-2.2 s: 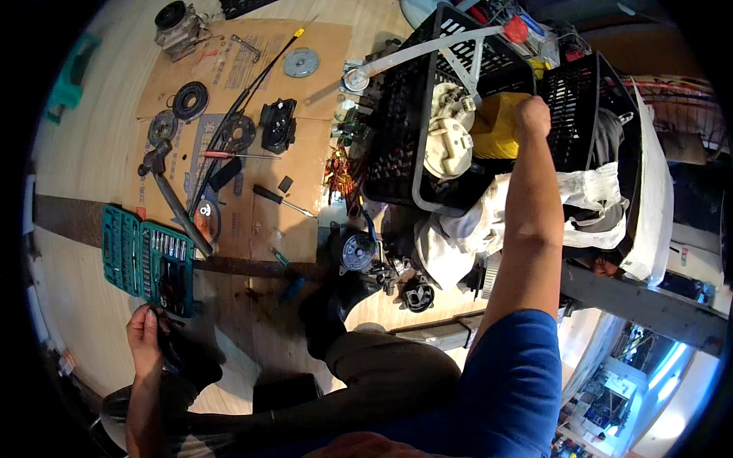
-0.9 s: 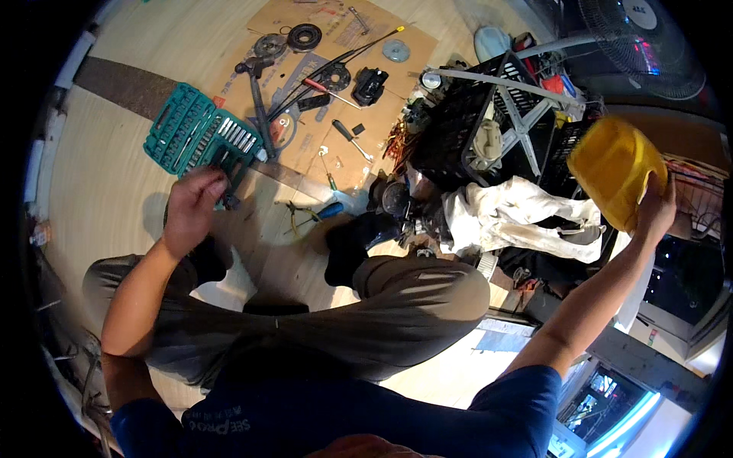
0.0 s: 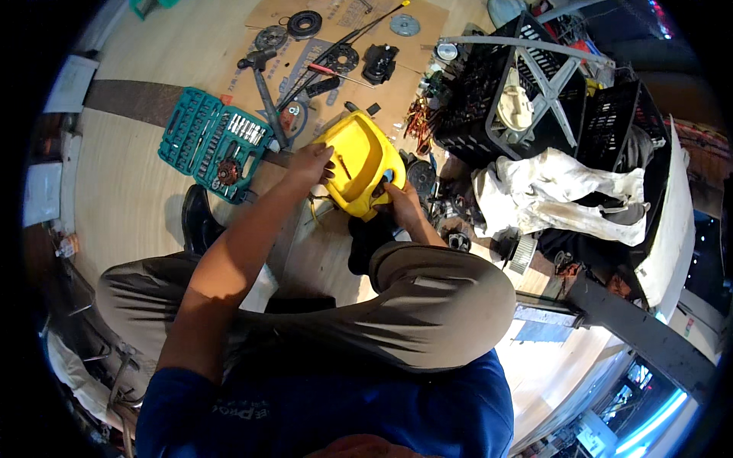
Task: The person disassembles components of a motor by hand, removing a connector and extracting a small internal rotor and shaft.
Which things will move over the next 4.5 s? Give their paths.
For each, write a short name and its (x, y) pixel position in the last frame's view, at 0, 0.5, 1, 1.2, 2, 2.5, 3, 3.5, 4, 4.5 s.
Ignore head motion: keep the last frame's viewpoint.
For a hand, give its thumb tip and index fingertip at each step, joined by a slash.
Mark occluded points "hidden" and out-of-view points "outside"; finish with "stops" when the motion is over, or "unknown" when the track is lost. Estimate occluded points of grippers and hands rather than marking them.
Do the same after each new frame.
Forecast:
yellow cut-open plastic jug: (360, 164) (322, 158) (322, 153) (327, 149) (348, 140) (352, 142) (353, 143) (351, 143) (346, 143) (343, 146)
large bunch of copper wire scraps: (419, 121) (419, 121) (419, 121) (418, 109) (427, 115) (437, 122) (406, 126) (387, 130) stops
left hand: (330, 148)/(332, 153) (314, 172)/(309, 161) (310, 164)/(300, 153) (312, 159)/(303, 150) (338, 139)/(325, 131) (346, 141)/(329, 130) (353, 148)/(337, 135) (340, 150)/(329, 136) (338, 154)/(323, 136) (334, 156)/(321, 140)
right hand: (386, 182)/(384, 179) (361, 177)/(359, 169) (411, 123)/(428, 123) (415, 126)/(427, 123) (421, 129)/(431, 126) (435, 134)/(440, 128) (390, 140)/(394, 128) (428, 136)/(430, 135) (424, 139)/(425, 140) (427, 140)/(433, 142)

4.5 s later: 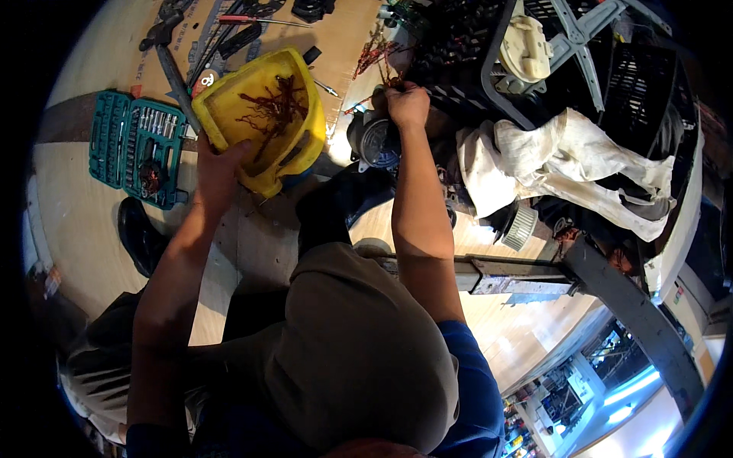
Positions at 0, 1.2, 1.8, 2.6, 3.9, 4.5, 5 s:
small bunch of copper wire scraps: (373, 56) (373, 56) (373, 56) (373, 56) (377, 46) (377, 51) (389, 61)
left hand: (247, 142)/(232, 119) (243, 142)/(235, 124) (243, 143)/(230, 127) (247, 139)/(234, 123) (250, 142)/(237, 125) (250, 146)/(240, 128) (254, 134)/(246, 116)
right hand: (391, 87)/(400, 88) (384, 91)/(383, 88) (381, 83)/(380, 84) (389, 92)/(392, 92) (365, 55)/(387, 61) (366, 64)/(381, 69) (375, 77)/(383, 82)

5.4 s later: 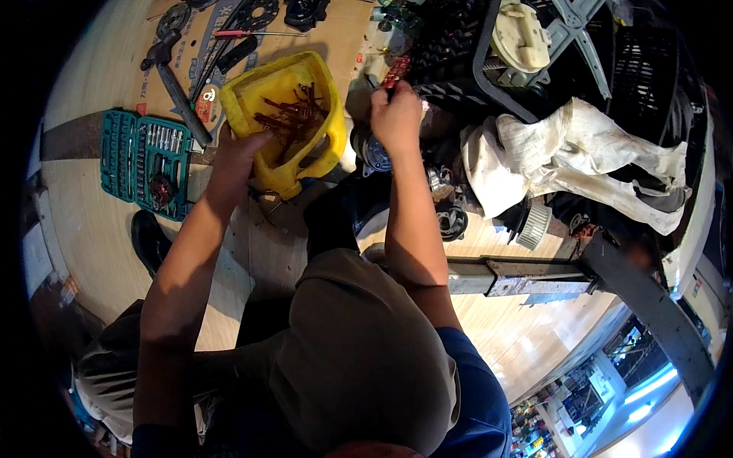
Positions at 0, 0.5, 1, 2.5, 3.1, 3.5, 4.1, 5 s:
yellow cut-open plastic jug: (284, 123) (284, 118) (281, 120) (283, 125) (280, 129) (275, 130) (272, 131) (276, 121)
left hand: (267, 132)/(260, 114) (263, 133)/(255, 116) (262, 137)/(253, 121) (263, 142)/(254, 126) (259, 146)/(252, 129) (256, 147)/(247, 129) (255, 147)/(245, 129) (261, 135)/(253, 120)
right hand: (377, 89)/(385, 91) (382, 61)/(390, 61) (385, 64)/(394, 67) (364, 62)/(370, 45) (361, 56)/(367, 49) (363, 52)/(365, 41) (362, 51)/(367, 39) (360, 67)/(363, 59)

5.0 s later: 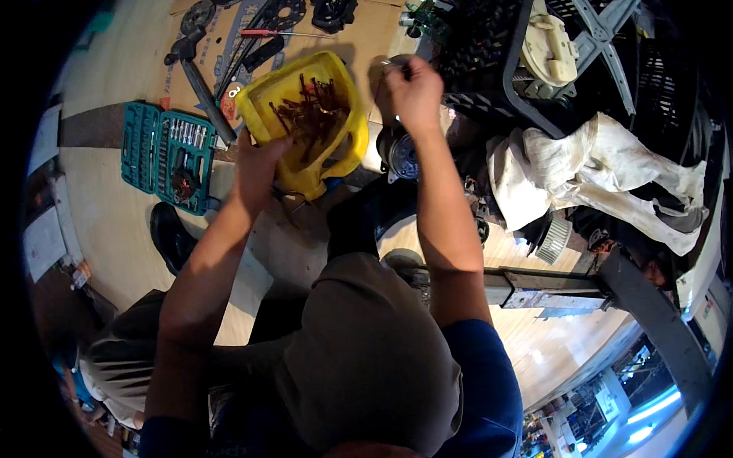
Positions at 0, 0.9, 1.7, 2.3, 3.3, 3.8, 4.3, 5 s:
yellow cut-open plastic jug: (302, 123) (309, 126) (299, 126) (292, 126) (282, 128) (236, 129) (234, 123) (247, 125)
brown cardboard sheet: (286, 41) (286, 41) (286, 41) (286, 41) (294, 37) (331, 18) (345, 28) (311, 28)
left hand: (287, 136)/(279, 120) (291, 139)/(282, 125) (279, 143)/(273, 126) (272, 146)/(265, 129) (256, 150)/(254, 134) (213, 154)/(215, 136) (209, 145)/(218, 134) (219, 146)/(227, 129)
right hand: (388, 72)/(392, 64) (390, 70)/(390, 65) (374, 64)/(382, 49) (395, 63)/(396, 61) (361, 90)/(370, 92) (335, 106)/(350, 90) (325, 134)/(341, 104) (351, 93)/(351, 79)

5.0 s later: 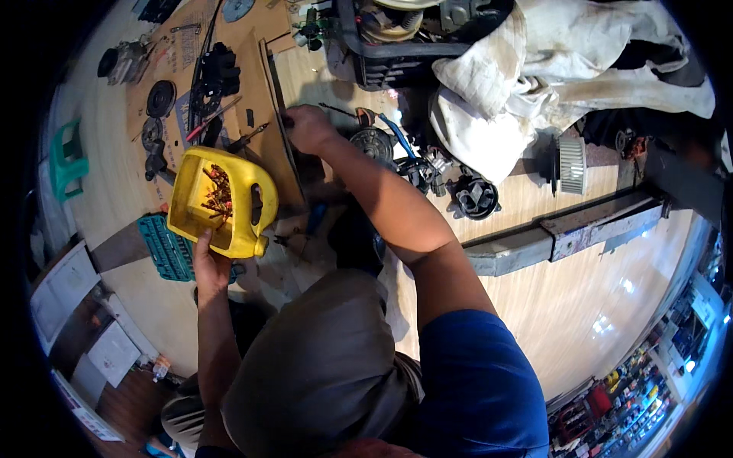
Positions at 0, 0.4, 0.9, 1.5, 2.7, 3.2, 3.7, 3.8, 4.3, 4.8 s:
yellow cut-open plastic jug: (222, 203) (224, 200) (233, 197) (251, 185) stops
brown cardboard sheet: (215, 109) (183, 130) stops
left hand: (207, 230)/(211, 213) (212, 228)/(211, 211) (222, 225)/(219, 211) (239, 211)/(234, 196) (247, 209)/(242, 197) (247, 213)/(241, 201) (246, 213)/(239, 201) (247, 213)/(240, 201) (248, 212)/(237, 197) (253, 210)/(240, 194)
right hand: (292, 130)/(288, 118) (332, 115)/(334, 112) (317, 71)/(322, 69) (302, 82)/(306, 79) (334, 82)/(337, 65) (324, 80)/(336, 67) (331, 77)/(336, 75) (332, 76)/(335, 77) (334, 83)/(338, 83) (266, 162)/(265, 148)

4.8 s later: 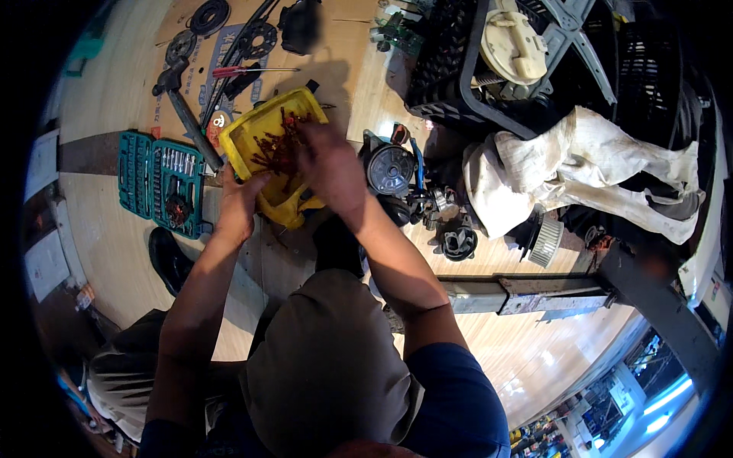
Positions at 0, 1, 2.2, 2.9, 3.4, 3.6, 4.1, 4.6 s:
yellow cut-open plastic jug: (275, 155) (275, 157) (274, 157) (269, 140) (336, 105) (301, 96) (367, 69) (377, 74)
left hand: (265, 176)/(254, 154) (257, 177)/(248, 161) (255, 181)/(246, 162) (251, 166)/(244, 145) (308, 107)/(302, 92) (273, 98)/(276, 87) (297, 103)/(289, 87) (152, 281)/(146, 238)
right hand: (307, 138)/(313, 124) (387, 81)/(394, 85) (338, 149)/(361, 123) (384, 165)/(419, 152) (356, 147)/(372, 135) (334, 144)/(333, 138) (371, 114)/(374, 106) (371, 134)/(364, 132)

